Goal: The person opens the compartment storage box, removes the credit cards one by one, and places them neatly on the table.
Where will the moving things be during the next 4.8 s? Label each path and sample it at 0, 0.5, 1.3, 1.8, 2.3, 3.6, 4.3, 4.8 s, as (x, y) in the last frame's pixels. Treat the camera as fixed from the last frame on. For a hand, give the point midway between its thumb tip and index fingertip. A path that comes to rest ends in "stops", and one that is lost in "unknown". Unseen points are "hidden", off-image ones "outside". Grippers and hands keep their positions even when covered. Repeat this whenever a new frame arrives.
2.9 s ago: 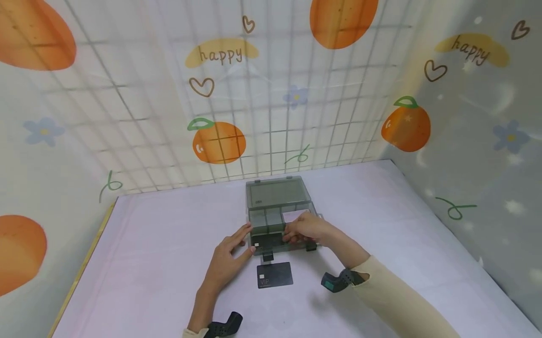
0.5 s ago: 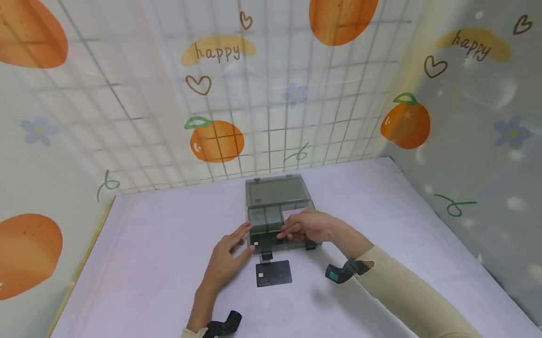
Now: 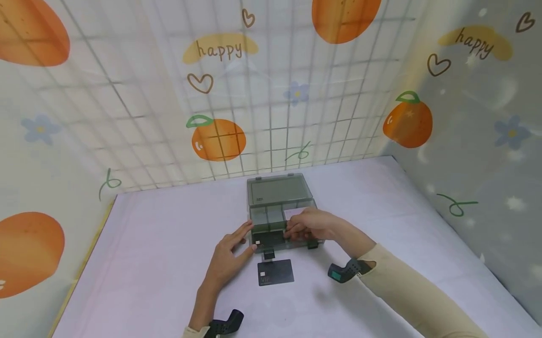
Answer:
black credit card: (269, 238) (269, 238) (269, 238) (269, 238) (268, 237) (296, 236) (310, 248) (313, 260)
right hand: (285, 227) (285, 227) (286, 225) (287, 222) (277, 228) (307, 228) (321, 240) (323, 252)

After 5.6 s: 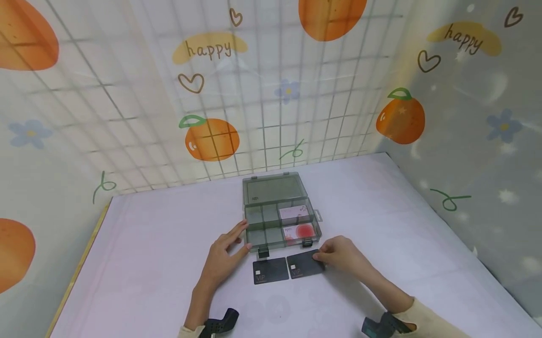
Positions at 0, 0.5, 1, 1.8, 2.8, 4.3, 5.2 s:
left hand: (247, 234) (248, 235) (248, 235) (268, 204) (277, 201) (279, 205) (285, 202)
right hand: (315, 258) (319, 242) (314, 223) (311, 224) unknown

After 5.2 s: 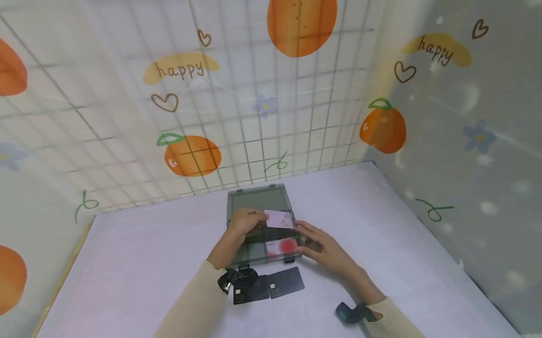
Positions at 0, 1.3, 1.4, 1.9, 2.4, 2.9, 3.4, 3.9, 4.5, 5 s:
pale pink floral card: (279, 219) (251, 239) (249, 243) (245, 267) (247, 296) (249, 313) (249, 314) (250, 316) stops
left hand: (266, 216) (233, 242) (231, 247) (226, 270) (227, 298) (230, 313) (230, 316) (229, 319) (229, 295) (243, 248)

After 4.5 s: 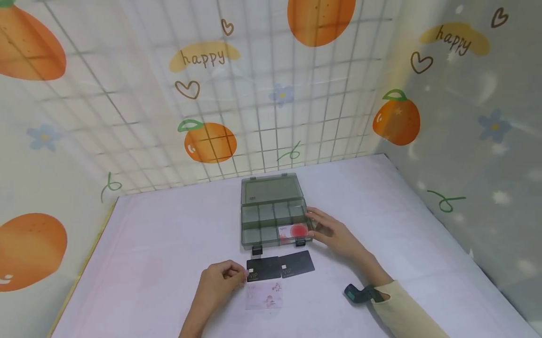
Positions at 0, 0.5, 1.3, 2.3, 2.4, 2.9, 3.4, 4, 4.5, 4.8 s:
left hand: (245, 273) (258, 230) (270, 222) (275, 226) stops

